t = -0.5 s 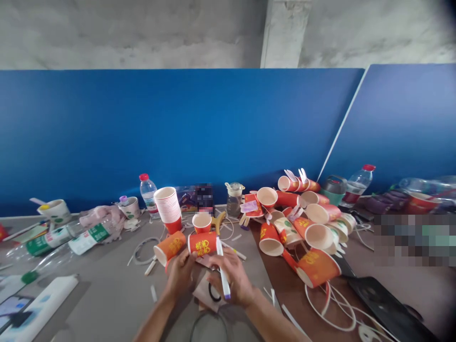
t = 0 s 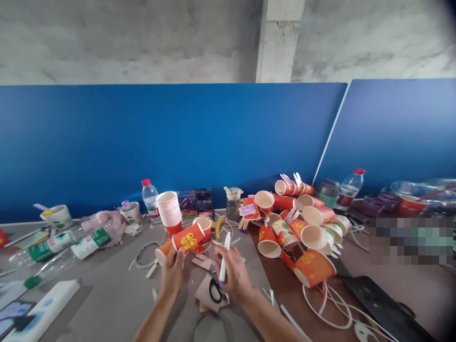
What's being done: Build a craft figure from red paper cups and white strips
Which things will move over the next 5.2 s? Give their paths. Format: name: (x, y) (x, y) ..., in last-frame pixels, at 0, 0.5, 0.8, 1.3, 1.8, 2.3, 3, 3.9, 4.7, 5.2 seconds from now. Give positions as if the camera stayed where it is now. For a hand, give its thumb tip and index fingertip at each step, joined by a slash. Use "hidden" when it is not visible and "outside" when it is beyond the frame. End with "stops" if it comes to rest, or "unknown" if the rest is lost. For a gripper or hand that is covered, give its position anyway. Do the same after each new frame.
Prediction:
white marker with purple end: (224, 258) (214, 258) (233, 247) (220, 252) (217, 258) (227, 264) (219, 269) (218, 269) (216, 268) (219, 278)
red paper cup with gold print: (188, 238) (197, 242) (196, 242) (195, 242) (194, 242) (202, 249) (203, 254) stops
white ear-shaped paper strips: (202, 261) (202, 261) (202, 261) (202, 261) (214, 241) (211, 235) (202, 246) stops
left hand: (187, 241)/(188, 253) (195, 245)/(192, 260) (193, 245)/(192, 258) (193, 245)/(191, 259) (192, 244)/(191, 258) (201, 248)/(200, 257) (203, 254)/(206, 255) (209, 255)/(204, 256) stops
right hand: (212, 264)/(206, 252) (212, 271)/(202, 257) (225, 256)/(221, 244) (214, 262)/(207, 243) (215, 269)/(205, 250) (216, 262)/(208, 249) (211, 270)/(202, 258) (210, 269)/(200, 256) (208, 272)/(198, 257) (205, 281)/(202, 253)

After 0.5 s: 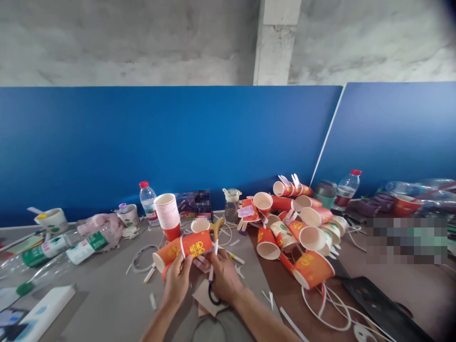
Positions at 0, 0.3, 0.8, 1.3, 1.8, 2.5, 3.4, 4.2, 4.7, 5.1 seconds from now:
white marker with purple end: (214, 261) (232, 249) (219, 255) (216, 261) (226, 267) (219, 272) (217, 272) (215, 272) (219, 282) (214, 286)
red paper cup with gold print: (196, 245) (195, 245) (194, 245) (193, 245) (201, 252) (202, 257) stops
white ear-shaped paper strips: (213, 248) (213, 248) (213, 248) (214, 243) (211, 237) (202, 248) stops
left hand: (194, 248)/(191, 263) (192, 248)/(191, 261) (192, 248)/(190, 262) (191, 247)/(190, 261) (200, 251)/(199, 261) (202, 257)/(206, 258) (208, 258)/(203, 259) stops
right hand: (212, 274)/(201, 260) (224, 259)/(221, 247) (213, 265)/(206, 246) (214, 272)/(204, 253) (215, 265)/(207, 252) (210, 273)/(201, 261) (210, 273)/(200, 259) (207, 275)/(197, 260) (204, 285)/(201, 256) (202, 282)/(194, 272)

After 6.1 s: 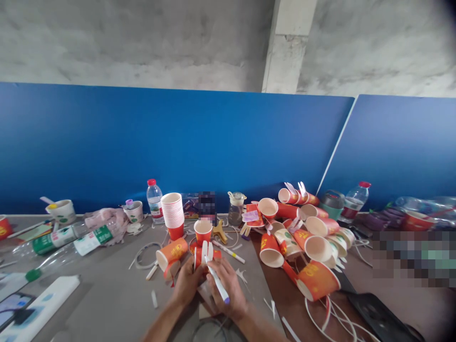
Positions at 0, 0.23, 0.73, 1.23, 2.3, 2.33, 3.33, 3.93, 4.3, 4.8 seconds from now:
white marker with purple end: (218, 284) (218, 283) (218, 283) (218, 281) (218, 282) (218, 283) (222, 276) stops
right hand: (207, 274)/(199, 265) (208, 273)/(198, 264) (210, 271)/(199, 263) (208, 270)/(199, 264) (209, 272)/(200, 270) (209, 272)/(200, 270) (212, 267)/(205, 267) (213, 266)/(207, 274) (215, 264)/(209, 273) (216, 264)/(210, 275)

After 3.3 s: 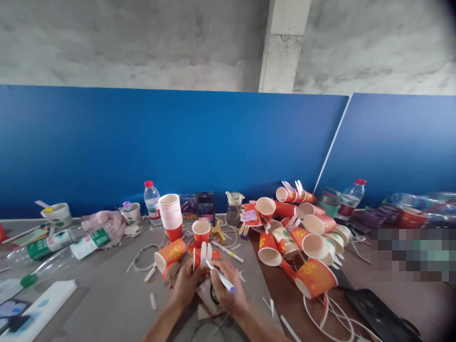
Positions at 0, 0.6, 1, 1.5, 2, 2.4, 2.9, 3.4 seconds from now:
white marker with purple end: (221, 276) (222, 278) (224, 275) (224, 277) (226, 272) stops
right hand: (211, 268)/(204, 268) (212, 266)/(206, 275) (213, 264)/(208, 274) (215, 264)/(209, 275) (216, 261)/(210, 268) (217, 258)/(209, 259) (218, 257)/(211, 261) (218, 257)/(213, 267)

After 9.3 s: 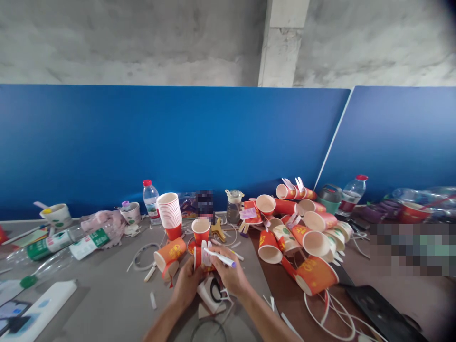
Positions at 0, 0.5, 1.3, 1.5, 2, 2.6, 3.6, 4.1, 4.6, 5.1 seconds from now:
right hand: (207, 253)/(204, 255) (209, 249)/(203, 252) (205, 251)/(201, 255) (206, 251)/(204, 255) (208, 256)/(207, 260) (207, 260)/(208, 269) (212, 256)/(210, 266) (212, 256)/(209, 264) (213, 259)/(212, 269) (215, 253)/(212, 261)

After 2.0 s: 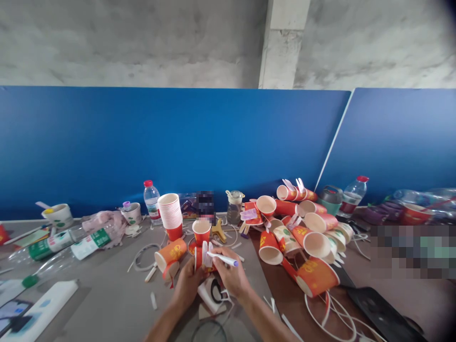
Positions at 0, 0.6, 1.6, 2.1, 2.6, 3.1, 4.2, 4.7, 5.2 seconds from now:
white marker with purple end: (223, 258) (222, 263) (226, 262) (225, 261) (225, 263) (228, 261) (227, 257) (226, 255) (240, 253)
right hand: (208, 257)/(207, 261) (208, 260)/(208, 269) (213, 257)/(210, 267) (213, 257)/(209, 265) (214, 260)/(212, 270) (215, 254)/(212, 261) (213, 249)/(208, 253) (212, 247)/(207, 245) (228, 241)/(221, 238)

